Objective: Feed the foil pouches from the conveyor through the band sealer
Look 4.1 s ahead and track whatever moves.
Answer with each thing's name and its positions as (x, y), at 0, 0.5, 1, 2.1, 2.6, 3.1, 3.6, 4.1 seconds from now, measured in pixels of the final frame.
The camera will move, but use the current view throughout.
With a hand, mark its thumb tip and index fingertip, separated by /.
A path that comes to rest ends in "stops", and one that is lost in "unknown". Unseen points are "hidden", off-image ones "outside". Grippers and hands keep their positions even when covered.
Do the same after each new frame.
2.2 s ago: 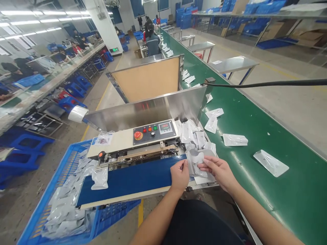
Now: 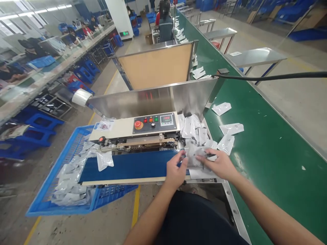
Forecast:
white foil pouch: (205, 158) (192, 166) hidden (180, 154) (155, 154) stops
white foil pouch: (195, 155) (169, 152) (163, 152) (103, 158) (103, 158) (103, 158) hidden hidden
white foil pouch: (226, 144) (226, 144) (226, 144) (226, 144) (241, 180) (230, 172) (206, 155) (182, 164)
white foil pouch: (231, 129) (231, 129) (231, 129) (231, 129) (231, 129) (219, 137) (196, 154) (170, 156)
left hand: (185, 158)/(185, 153) (182, 148)/(185, 153) (166, 146)/(168, 149) (175, 146)/(176, 153) (139, 159)/(139, 158) (141, 170)/(144, 169) (187, 159)/(188, 154) (170, 146)/(172, 153)
right hand: (200, 155)/(204, 158) (190, 153)/(192, 153) unknown

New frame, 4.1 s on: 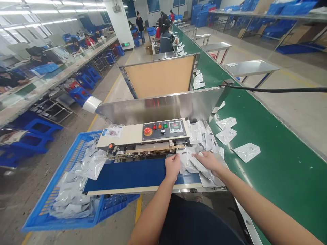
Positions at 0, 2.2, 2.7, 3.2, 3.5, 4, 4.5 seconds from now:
white foil pouch: (204, 169) (117, 172) (117, 172) (117, 172) hidden hidden hidden
white foil pouch: (247, 152) (247, 152) (232, 159) (221, 164) (219, 172) (209, 162) (205, 170)
white foil pouch: (226, 135) (226, 135) (226, 135) (210, 162) (205, 167) (190, 159) (165, 162)
left hand: (180, 152)/(182, 159) (133, 194)/(135, 193) (135, 177)/(135, 176) (202, 165)/(200, 158) (197, 163)/(201, 166) (184, 150)/(184, 160) (184, 173)/(184, 167)

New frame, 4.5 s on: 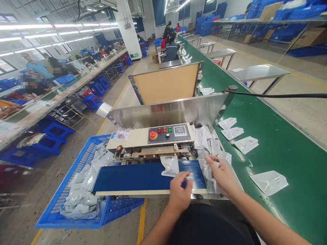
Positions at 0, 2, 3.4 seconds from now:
white foil pouch: (211, 174) (142, 165) hidden
white foil pouch: (269, 182) (262, 173) (202, 177)
white foil pouch: (246, 144) (260, 156) (171, 167)
left hand: (189, 177)/(189, 171) (174, 189)/(172, 187) (185, 176)/(184, 172)
right hand: (205, 156)/(204, 157) (259, 156)/(262, 158) (197, 159)/(197, 163)

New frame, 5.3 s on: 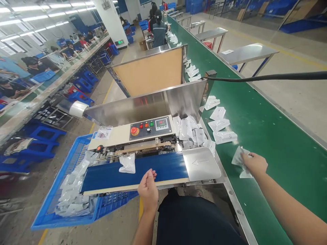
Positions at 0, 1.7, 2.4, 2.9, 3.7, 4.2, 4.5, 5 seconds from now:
white foil pouch: (246, 170) (164, 176) (168, 161) (67, 173) (67, 173) (67, 173) (67, 173) hidden
white foil pouch: (239, 157) (148, 161) (148, 161) (148, 161) hidden hidden hidden hidden
white foil pouch: (225, 137) (225, 137) (225, 137) (225, 137) (238, 164) (210, 180) (202, 170) (188, 167)
white foil pouch: (219, 125) (219, 125) (219, 125) (219, 125) (231, 147) (188, 163) (180, 158) (155, 159)
left hand: (149, 171)/(151, 169) (175, 166)/(174, 161) (176, 151)/(175, 161) (148, 157)/(148, 157) (164, 165)/(165, 162) (180, 153)/(180, 164) (176, 147)/(178, 156) (161, 164)/(162, 161)
right hand: (242, 149)/(243, 155) (178, 148)/(180, 152) (187, 151)/(191, 157) (216, 147)/(215, 153) (227, 145)/(232, 149) (190, 156)/(196, 162) (183, 149)/(191, 155) (179, 150)/(182, 151)

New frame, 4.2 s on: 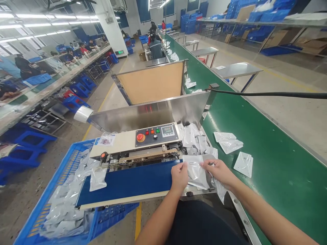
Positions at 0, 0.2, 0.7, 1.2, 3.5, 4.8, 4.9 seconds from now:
white foil pouch: (220, 187) (204, 179) (188, 178) (192, 171) (114, 177) hidden hidden
white foil pouch: (197, 170) (186, 165) (162, 167) (162, 167) hidden hidden hidden
white foil pouch: (244, 164) (244, 164) (244, 164) (244, 164) (267, 195) (204, 182) (201, 187)
white foil pouch: (231, 146) (231, 146) (231, 146) (231, 146) (249, 177) (195, 170) (195, 170)
white foil pouch: (224, 137) (224, 137) (224, 137) (224, 137) (245, 170) (175, 164) (166, 167)
left hand: (188, 160)/(188, 172) (183, 154)/(184, 163) (169, 171)/(168, 168) (185, 161)/(189, 162) (156, 182)/(157, 180) (167, 157)/(169, 159) (165, 167)/(166, 165)
right hand: (198, 163)/(204, 169) (190, 156)/(197, 162) (187, 157)/(188, 158) (193, 162)/(192, 165) (249, 164)/(249, 169) (185, 152)/(190, 159) (188, 151)/(191, 160)

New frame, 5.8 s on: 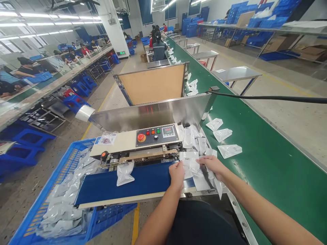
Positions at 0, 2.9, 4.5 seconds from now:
white foil pouch: (217, 182) (115, 172) hidden
white foil pouch: (229, 150) (232, 159) (201, 189)
white foil pouch: (222, 135) (226, 153) (194, 173)
white foil pouch: (215, 124) (223, 141) (161, 167)
left hand: (183, 158)/(185, 165) (155, 190)/(154, 190) (170, 175)/(170, 170)
right hand: (194, 160)/(200, 165) (228, 144)/(229, 145) (192, 155)/(191, 162)

